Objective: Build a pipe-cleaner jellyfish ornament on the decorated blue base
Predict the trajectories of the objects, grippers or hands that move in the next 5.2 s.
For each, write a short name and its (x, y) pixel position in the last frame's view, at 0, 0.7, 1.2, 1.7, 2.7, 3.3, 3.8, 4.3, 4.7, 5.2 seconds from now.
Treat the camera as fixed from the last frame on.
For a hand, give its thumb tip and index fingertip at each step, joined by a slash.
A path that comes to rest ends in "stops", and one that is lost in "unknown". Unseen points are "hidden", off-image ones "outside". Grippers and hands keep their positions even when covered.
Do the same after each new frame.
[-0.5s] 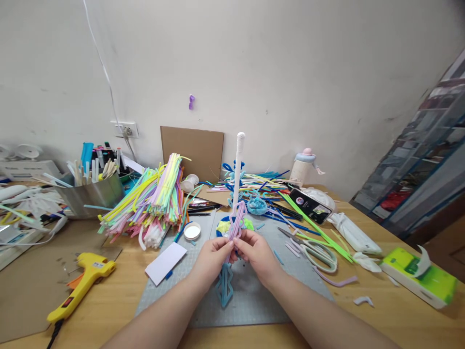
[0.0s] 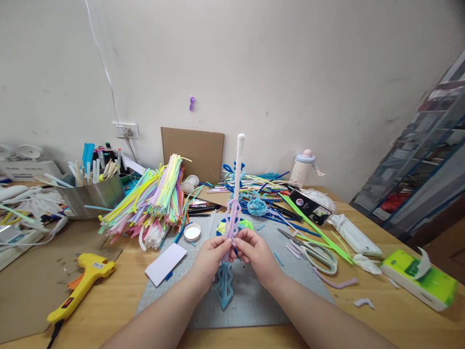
lilac pipe-cleaner bundle with zigzag edges: (232, 229) (231, 229) (239, 232) (241, 235) (243, 236) (246, 243) (244, 239) (242, 239) (245, 243) (231, 230)
left hand: (236, 241)/(237, 250) (236, 240)/(236, 250) (240, 245)/(239, 255) (243, 249)/(239, 260) (242, 249)/(241, 260) (245, 254)/(244, 265) (241, 250)/(239, 258) (241, 249)/(238, 258) (243, 258)/(243, 265) (235, 242)/(236, 245)
right hand: (234, 238)/(237, 241) (235, 242)/(235, 248) (246, 223)/(246, 227) (247, 225)/(247, 229) (254, 216)/(250, 221) (251, 220)/(251, 226) (253, 217)/(255, 225) (254, 219)/(254, 225) (251, 219)/(257, 228) (244, 228)/(245, 237)

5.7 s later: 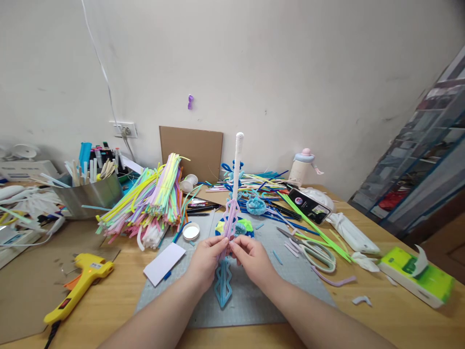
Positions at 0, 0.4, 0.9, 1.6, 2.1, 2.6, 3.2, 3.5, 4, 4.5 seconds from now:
lilac pipe-cleaner bundle with zigzag edges: (230, 228) (229, 231) (230, 229) (233, 232) (231, 226) (239, 235) (236, 232) (237, 234) (243, 237) (243, 238)
left hand: (233, 240)/(234, 243) (232, 242)/(231, 240) (231, 242)/(229, 240) (233, 248)/(232, 247) (232, 240)/(229, 241) (228, 242)/(227, 244) (234, 244)/(227, 244) (235, 246)/(227, 245) (238, 248)/(232, 245) (236, 248)/(241, 256)
right hand: (230, 242)/(232, 254) (230, 244)/(231, 248) (230, 245)/(230, 248) (232, 245)/(232, 247) (234, 239)/(233, 238) (230, 246)/(228, 244) (231, 245)/(228, 244) (230, 243)/(228, 248) (234, 241)/(234, 248) (235, 241)/(236, 247)

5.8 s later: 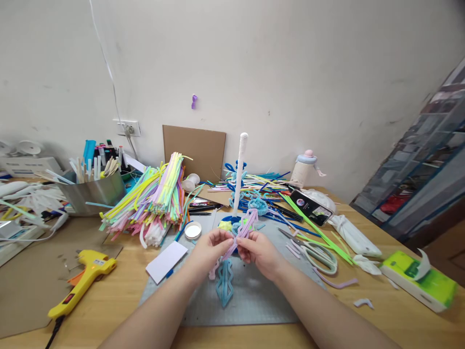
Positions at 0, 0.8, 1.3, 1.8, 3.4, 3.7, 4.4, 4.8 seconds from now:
lilac pipe-cleaner bundle with zigzag edges: (241, 234) (241, 233) (240, 234) (240, 234) (231, 231) (234, 233) (245, 240) (238, 233)
right hand: (236, 239)/(240, 248) (236, 237)/(240, 247) (232, 243)/(236, 250) (234, 239)/(236, 246) (234, 241)/(234, 241) (240, 232)/(238, 235) (254, 222)/(257, 229) (253, 222)/(258, 229)

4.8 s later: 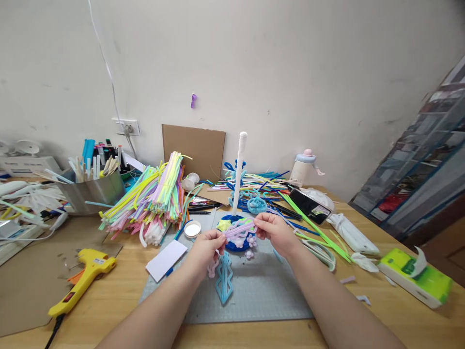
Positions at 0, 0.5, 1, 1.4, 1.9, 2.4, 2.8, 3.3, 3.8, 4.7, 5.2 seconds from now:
lilac pipe-cleaner bundle with zigzag edges: (237, 232) (233, 228) (233, 249) (230, 251) (231, 251) (231, 250) (229, 248) (227, 239) (225, 236) (230, 245) (220, 255)
left hand: (231, 235)/(225, 244) (234, 236)/(230, 245) (238, 240)/(238, 244) (239, 242)/(234, 246) (238, 242)/(235, 245) (237, 241)/(234, 244) (234, 239)/(231, 241) (231, 235)/(227, 234) (216, 223)/(214, 226) (233, 247)/(232, 246) (232, 240)/(230, 248)
right hand: (252, 220)/(257, 228) (242, 226)/(243, 229) (237, 235)/(240, 240) (236, 236)/(238, 242) (235, 236)/(237, 240) (235, 236)/(239, 243) (231, 243)/(236, 248) (228, 245)/(229, 249) (230, 243)/(235, 251) (233, 245)/(233, 249) (237, 237)/(235, 238)

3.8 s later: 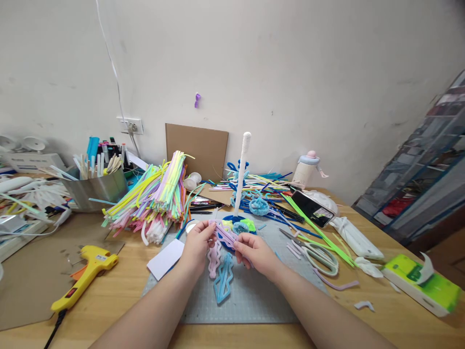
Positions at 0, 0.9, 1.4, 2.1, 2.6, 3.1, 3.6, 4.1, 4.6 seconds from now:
lilac pipe-cleaner bundle with zigzag edges: (227, 237) (232, 245) (222, 255) (221, 253) (232, 244) (241, 257) (232, 268) (225, 250) (223, 249)
left hand: (218, 223)/(216, 226) (235, 248)/(234, 246) (234, 240)/(232, 249) (233, 238)/(230, 240) (234, 253)/(237, 257) (248, 263)/(247, 262) (246, 264)/(244, 264) (238, 242)/(233, 243) (236, 241)/(231, 240)
right hand: (232, 243)/(237, 251) (235, 245)/(235, 250) (240, 237)/(237, 238) (236, 248)/(231, 248) (239, 252)/(237, 257) (243, 249)/(244, 247) (239, 250)/(240, 250) (238, 246)/(237, 253) (239, 244)/(236, 245)

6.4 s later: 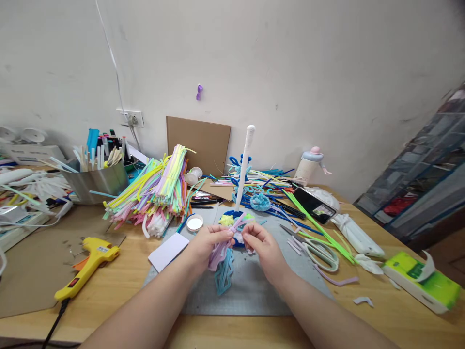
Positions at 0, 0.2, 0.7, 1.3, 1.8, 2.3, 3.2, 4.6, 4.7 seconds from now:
lilac pipe-cleaner bundle with zigzag edges: (223, 246) (225, 253) (224, 247) (233, 255) (230, 255) (229, 255) (237, 237) (223, 264) (223, 264)
left hand: (236, 233)/(234, 237) (239, 239)/(239, 242) (235, 234)/(234, 238) (236, 237)/(249, 261) (243, 242)/(240, 244) (242, 242)/(240, 248) (237, 239)/(243, 239) (235, 256)/(240, 263) (236, 256)/(240, 263)
right hand: (241, 235)/(242, 238) (239, 239)/(237, 238) (239, 238)/(238, 240) (248, 241)/(245, 241) (239, 234)/(243, 239) (238, 238)/(238, 239) (238, 238)/(237, 237) (241, 258)/(237, 250) (241, 257)/(237, 250)

